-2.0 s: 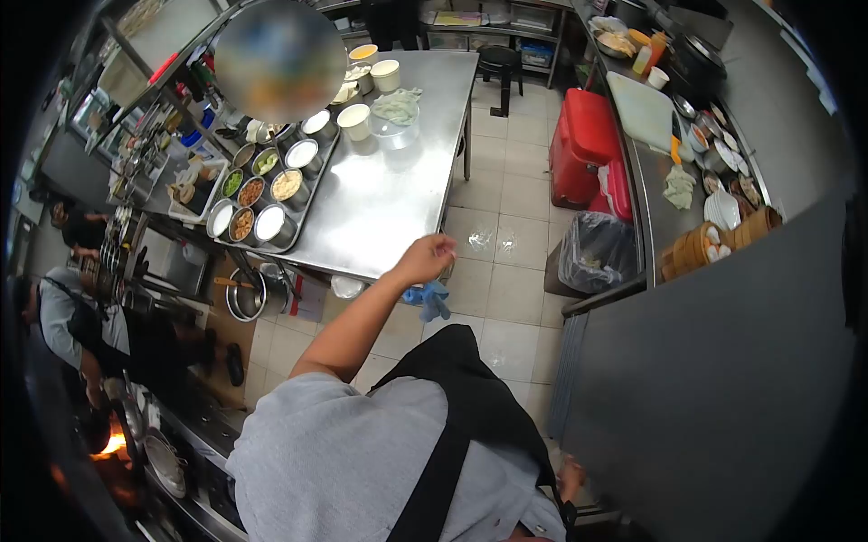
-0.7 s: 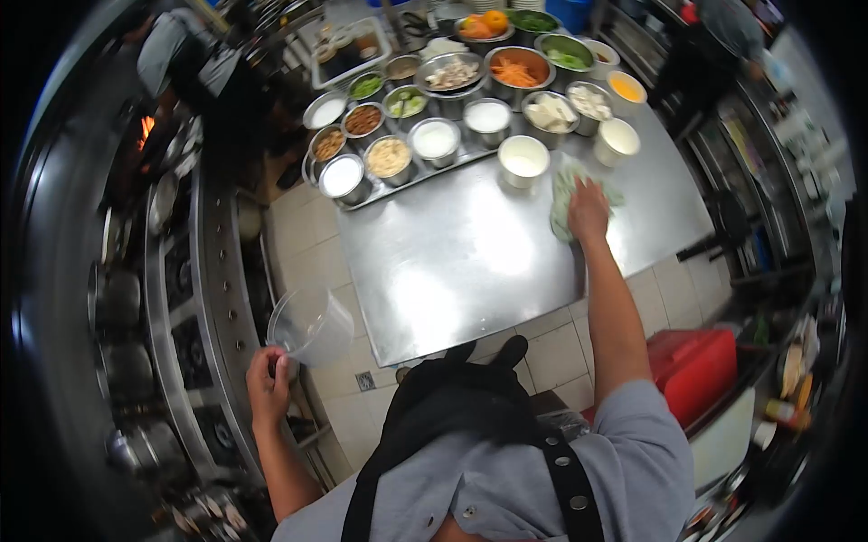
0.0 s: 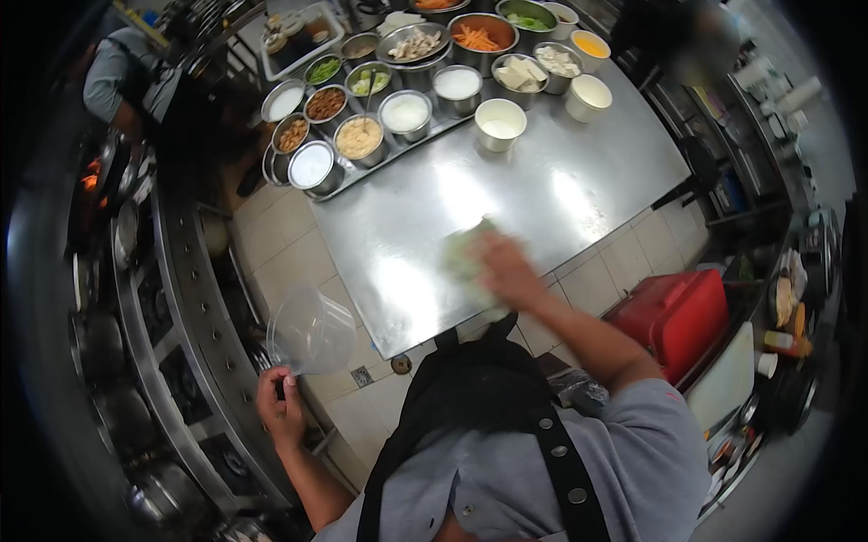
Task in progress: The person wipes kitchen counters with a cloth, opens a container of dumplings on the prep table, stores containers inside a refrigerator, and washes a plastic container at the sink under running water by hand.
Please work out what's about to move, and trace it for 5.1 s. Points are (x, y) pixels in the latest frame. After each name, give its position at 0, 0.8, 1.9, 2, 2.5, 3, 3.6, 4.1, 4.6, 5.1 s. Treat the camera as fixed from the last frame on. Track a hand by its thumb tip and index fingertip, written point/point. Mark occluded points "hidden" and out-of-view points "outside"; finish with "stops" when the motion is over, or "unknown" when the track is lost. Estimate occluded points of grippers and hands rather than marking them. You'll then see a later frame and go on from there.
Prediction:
clear round plastic tub: (311, 332) (410, 212) stops
light green cloth: (473, 253) (589, 185) (634, 161) stops
green cloth: (651, 471) (651, 471) (651, 471) (651, 471) (651, 471) (651, 471) (665, 466) (686, 447) (760, 357) (738, 395)
white paper cup: (587, 98) (587, 98) (546, 124) (549, 124) (541, 125) stops
knife with orange handle: (705, 430) (705, 430) (705, 430) (705, 430) (705, 430) (711, 425) (695, 486) (677, 484) (699, 411) (663, 473)
left hand: (289, 377)/(288, 374) (385, 253)/(386, 227) (578, 150)/(571, 133) (581, 157)/(575, 144) (677, 228)/(674, 224) (727, 307)/(726, 305) (652, 476)/(661, 483) (701, 451)/(699, 450) (761, 373)/(761, 368) (736, 397)/(743, 399)
right hand: (486, 271)/(480, 240) (590, 186)/(596, 167) (646, 182)/(653, 172) (650, 214)/(656, 206) (689, 423)/(689, 427) (698, 439)/(696, 445) (701, 479)/(693, 484) (684, 470)/(676, 480) (696, 429)/(690, 438) (659, 470)/(651, 476)

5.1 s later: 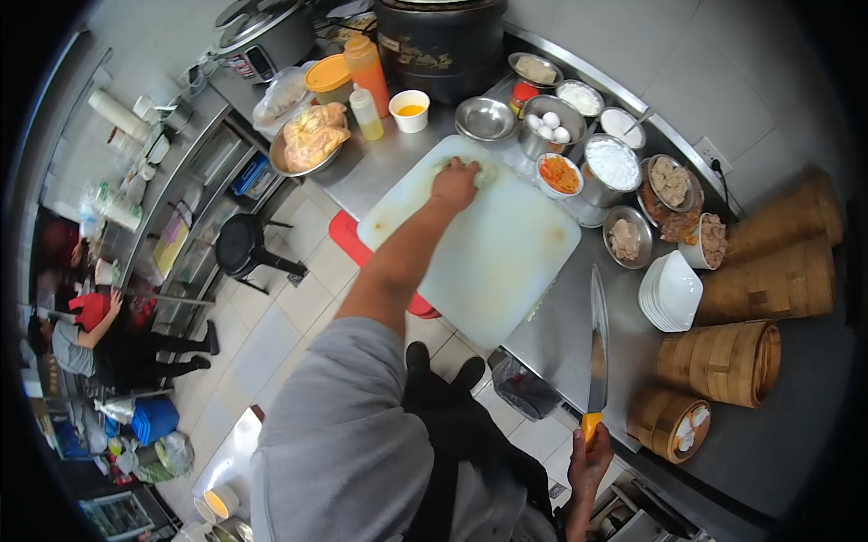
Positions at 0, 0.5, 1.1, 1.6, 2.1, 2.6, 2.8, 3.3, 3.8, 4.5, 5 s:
light green cloth: (286, 490) (286, 490) (286, 490) (286, 490) (286, 490) (262, 460) (267, 481) stops
green cloth: (468, 172) (409, 174) (379, 333) (314, 329) (335, 357) (291, 500) (293, 510) stops
knife with orange handle: (597, 355) (614, 325) (613, 318) (496, 214) (505, 212) (505, 212) (505, 212) (505, 212) hidden hidden hidden
thin translucent plastic bag: (281, 95) (281, 95) (281, 95) (281, 95) (281, 95) (281, 95) (281, 95) (281, 95) (283, 103) (133, 328) outside
clear packet of beige food: hidden hidden hidden hidden hidden hidden hidden hidden (283, 103) (137, 335) (244, 490)
left hand: (470, 194)/(471, 171) (408, 190)/(396, 172) (391, 335)/(380, 323) (312, 343)/(299, 336) (283, 434)/(266, 414) (291, 512)/(278, 509) (281, 525)/(267, 522) (218, 461)/(210, 456) (180, 353)/(174, 349) (170, 377)/(132, 378) outside
right hand: (580, 434)/(589, 427) (600, 403)/(606, 393) (593, 397)/(601, 386) (507, 281)/(517, 255) (322, 378)/(307, 365) (255, 479)/(238, 461) (264, 472)/(244, 456) (236, 197)/(246, 187) (279, 84)/(287, 86) (124, 283)/(125, 276) outside

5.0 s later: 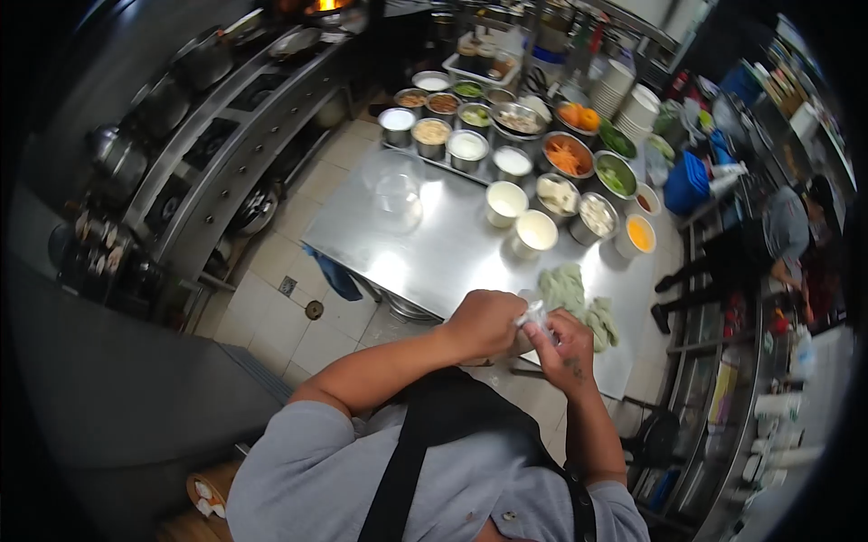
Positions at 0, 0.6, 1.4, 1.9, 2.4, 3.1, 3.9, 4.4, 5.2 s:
thin translucent plastic bag: (532, 320) (455, 291) (438, 271) (449, 276) (457, 266) (461, 276) (479, 279) (479, 284) (240, 269)
clear packet of beige food: (623, 438) (458, 299) (442, 275) (451, 281) (459, 267) (463, 284) (468, 280) (470, 282) (248, 267)
left hand: (515, 330)/(514, 322) (452, 257)/(450, 256) (420, 256)/(434, 248) (438, 251)/(430, 264) (425, 241)/(421, 232) (438, 236)/(441, 235) (475, 299)/(494, 269) (465, 305)/(485, 266) (227, 249)/(248, 236)
right hand: (538, 328)/(540, 324) (470, 265)/(459, 276) (431, 240)/(442, 253) (450, 245)/(467, 250) (468, 285)/(481, 285) (491, 306)/(503, 315) (502, 283)/(523, 261) (497, 290)/(502, 278) (246, 220)/(250, 230)

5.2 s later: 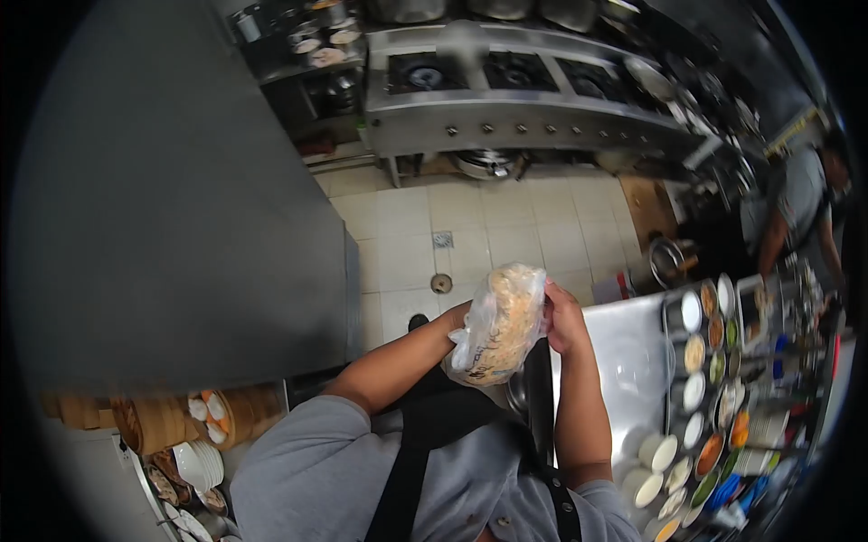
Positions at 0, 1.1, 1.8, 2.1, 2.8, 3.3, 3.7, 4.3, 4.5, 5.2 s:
thin translucent plastic bag: (496, 327) (347, 77) (369, 125) (388, 122) (257, 143) (263, 137) hidden hidden hidden hidden
clear packet of beige food: (500, 322) (345, 65) (336, 146) (355, 163) (408, 208) (424, 213) (377, 126) (347, 41) (368, 47) (420, 109)
steel refrigerator door: hidden (162, 174) (162, 174) (162, 174) (162, 174) (162, 174) (191, 187) (236, 42) (236, 42) (287, 72)
left hand: (505, 287)/(532, 294) (334, 80)/(343, 75) (317, 173)/(325, 151) (336, 194)/(339, 177) (405, 233)/(386, 230) (421, 240)/(404, 237) (388, 130)/(360, 158) (351, 41)/(319, 65) (375, 54)/(347, 66) (358, 29)/(350, 2)
right hand: (549, 282)/(536, 284) (353, 70)/(346, 64) (389, 97)/(380, 99) (390, 91)/(382, 97) (263, 138)/(276, 129) (288, 141)/(288, 144) (265, 108)/(256, 132) (383, 53)/(339, 65) (380, 61)/(358, 81) (428, 114)/(411, 125)

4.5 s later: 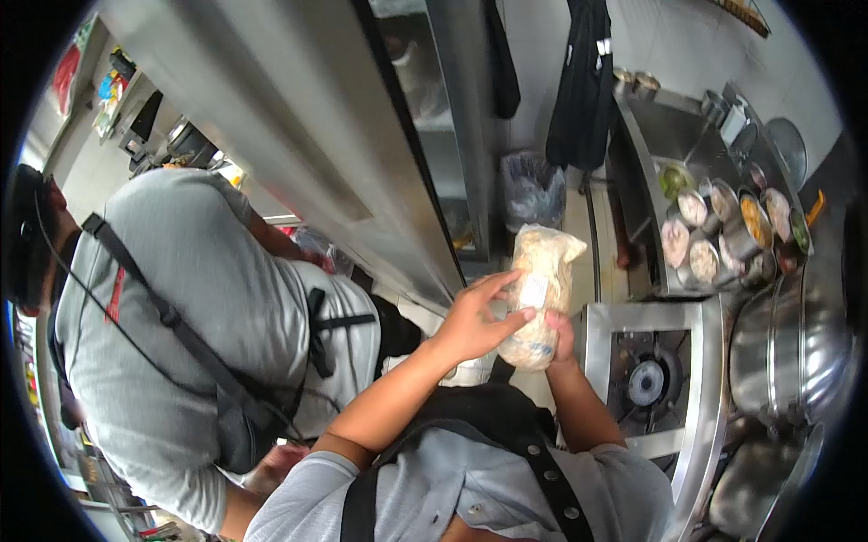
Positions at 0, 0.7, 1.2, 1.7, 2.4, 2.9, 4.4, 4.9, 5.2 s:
clear packet of beige food: (537, 297) (501, 370) (475, 377) (427, 294) (387, 242) (364, 212) hidden hidden hidden
steel refrigerator door: (305, 135) (309, 197) (184, 301) (189, 282) (197, 275) (160, 277) hidden hidden hidden
left hand: (522, 309)/(509, 267) (383, 269)/(273, 245) (191, 416)/(180, 380) (166, 416)/(164, 405) (156, 403)/(158, 397) (171, 395)/(167, 391) (250, 368)/(247, 372) (192, 345)/(191, 348) (174, 345)/(173, 347)
right hand: (545, 319)/(529, 287) (505, 380)/(503, 357) (479, 381)/(478, 365) (428, 305)/(435, 286) (367, 195)/(382, 187) (377, 313)/(382, 292) (406, 265)/(413, 257) (225, 267)/(231, 262) (189, 279)/(194, 277)

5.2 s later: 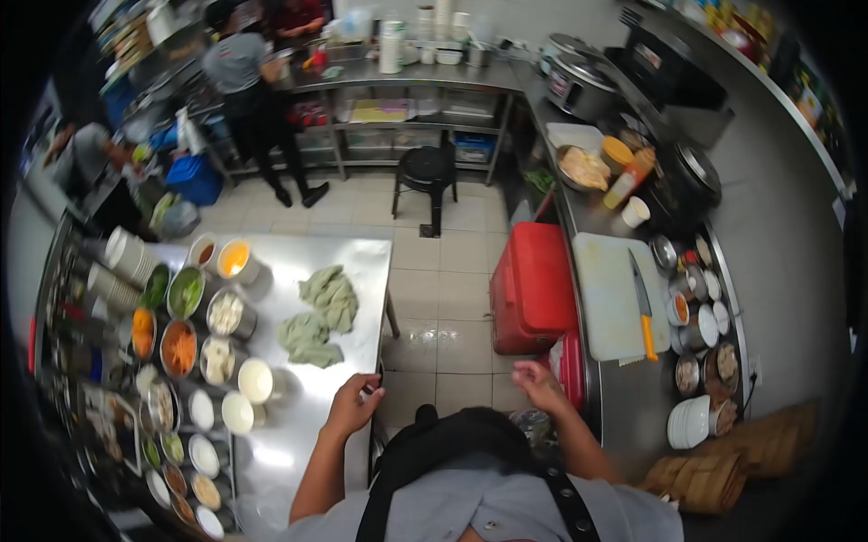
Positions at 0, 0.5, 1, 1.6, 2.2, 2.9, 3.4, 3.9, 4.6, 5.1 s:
rectangular lidded plastic dumpling container: (575, 137) (575, 137) (568, 136) (559, 136) (548, 129) (482, 123) (356, 212) (307, 378) (323, 462) (320, 485)
left hand: (383, 393)/(378, 379) (383, 287)/(377, 280) (340, 272)/(332, 271) (337, 292)/(300, 315) (331, 293)/(300, 319) (263, 383)/(263, 405) (262, 388)/(255, 402) (273, 486)/(266, 466) (329, 511)/(325, 516) (341, 492)/(301, 502)
right hand: (515, 375)/(517, 367) (512, 169)/(502, 175) (555, 143)/(533, 143) (540, 126)/(531, 133) (535, 132)/(531, 138) (496, 152)/(485, 158) (424, 232)/(403, 231) (375, 311)/(362, 318) (302, 394)/(296, 379) (300, 411)/(302, 385)

